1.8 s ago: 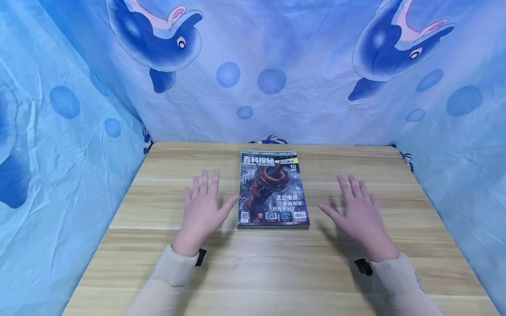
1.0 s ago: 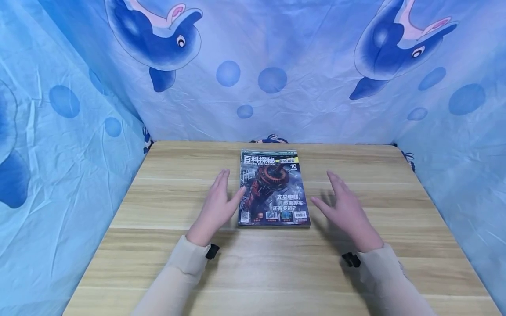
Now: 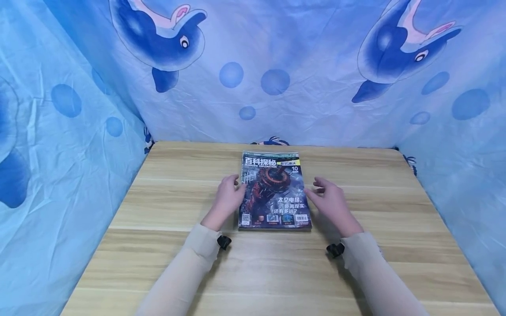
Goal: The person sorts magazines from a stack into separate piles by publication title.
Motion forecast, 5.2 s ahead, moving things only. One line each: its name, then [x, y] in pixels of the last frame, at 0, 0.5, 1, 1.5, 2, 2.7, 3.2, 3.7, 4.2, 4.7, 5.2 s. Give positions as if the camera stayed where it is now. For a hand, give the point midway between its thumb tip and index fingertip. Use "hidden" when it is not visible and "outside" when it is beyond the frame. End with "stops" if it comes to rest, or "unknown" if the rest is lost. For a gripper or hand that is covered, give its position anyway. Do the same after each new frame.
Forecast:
dark science magazine with red space elevator cover: [274, 189] [274, 189] [274, 188] [274, 188] [275, 187] [274, 181] [249, 179] [225, 175] [204, 168] [194, 167] [190, 169]
left hand: [237, 180] [238, 183] [238, 185] [242, 185] [244, 185] [239, 181] [213, 179] [188, 174] [169, 167] [160, 166] [159, 167]
right hand: [308, 184] [302, 187] [299, 189] [299, 190] [299, 190] [296, 184] [275, 181] [249, 177] [226, 172] [212, 171] [209, 173]

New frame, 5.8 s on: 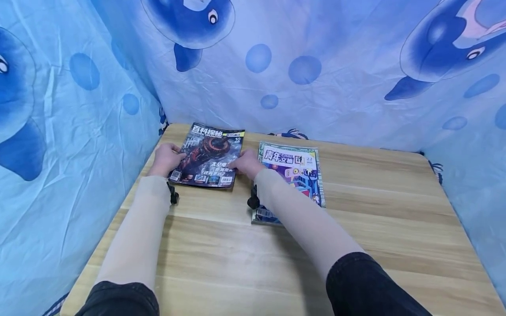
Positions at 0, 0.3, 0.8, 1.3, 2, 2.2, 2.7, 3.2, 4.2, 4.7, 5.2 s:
left hand: [176, 153] [176, 154] [172, 151] [192, 143] [231, 153] [238, 159] [249, 173] [250, 179] [255, 186] [255, 185] [257, 177]
right hand: [227, 161] [227, 163] [227, 163] [239, 154] [289, 157] [307, 161] [328, 177] [330, 186] [325, 190] [323, 191] [319, 186]

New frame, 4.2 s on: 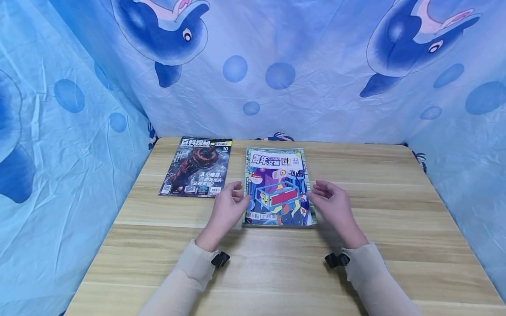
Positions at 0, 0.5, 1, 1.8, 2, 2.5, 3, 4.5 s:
left hand: [241, 190] [241, 188] [243, 181] [243, 155] [244, 153] [248, 156] [245, 155] [250, 159]
right hand: [309, 188] [307, 189] [304, 185] [306, 201] [306, 204] stops

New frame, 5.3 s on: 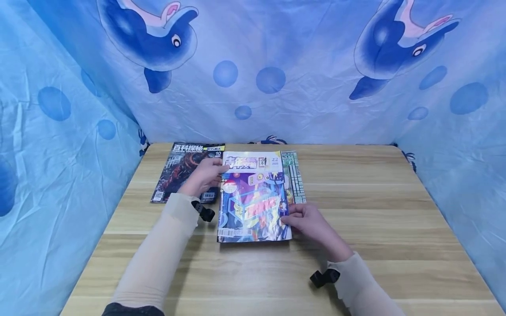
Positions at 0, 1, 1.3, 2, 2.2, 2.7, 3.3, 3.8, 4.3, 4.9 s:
purple and white youth digest magazine: [254, 196] [207, 227] [197, 242] [190, 257] stops
left hand: [224, 167] [178, 192] [168, 206] [166, 224] [167, 222] [167, 221] [161, 216] [168, 202] [184, 185] [212, 176]
right hand: [279, 220] [233, 254] [222, 269] [212, 290] [211, 289] [212, 288] [218, 286] [221, 265] [234, 236] [265, 199]

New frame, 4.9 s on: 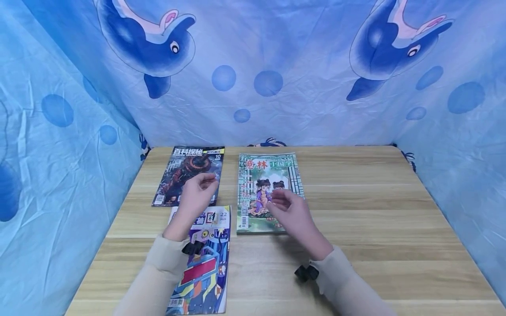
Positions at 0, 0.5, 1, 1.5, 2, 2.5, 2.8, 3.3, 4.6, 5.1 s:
left hand: [211, 179] [224, 174] [226, 177] [225, 178] [227, 180] [231, 181] [234, 182] [236, 183] [242, 180] [242, 180]
right hand: [264, 201] [292, 182] [305, 181] [307, 181] [306, 183] [304, 186] [302, 188] stops

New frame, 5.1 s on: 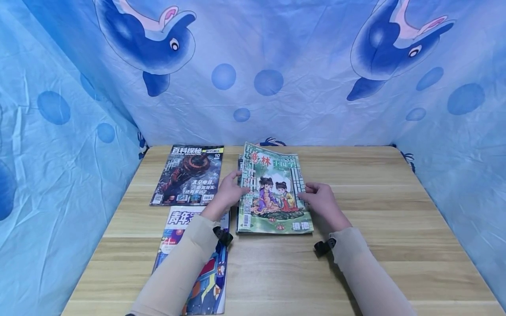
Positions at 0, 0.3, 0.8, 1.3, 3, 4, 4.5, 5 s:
green magazine with two cartoon girls: [274, 190] [277, 189] [291, 187] [307, 185] [351, 177] [348, 178] stops
left hand: [242, 179] [244, 178] [256, 179] [271, 176] [318, 172] [321, 186] [322, 185] [318, 175]
right hand: [300, 190] [301, 188] [312, 188] [328, 186] [373, 173] [373, 178] [376, 177] [364, 164]

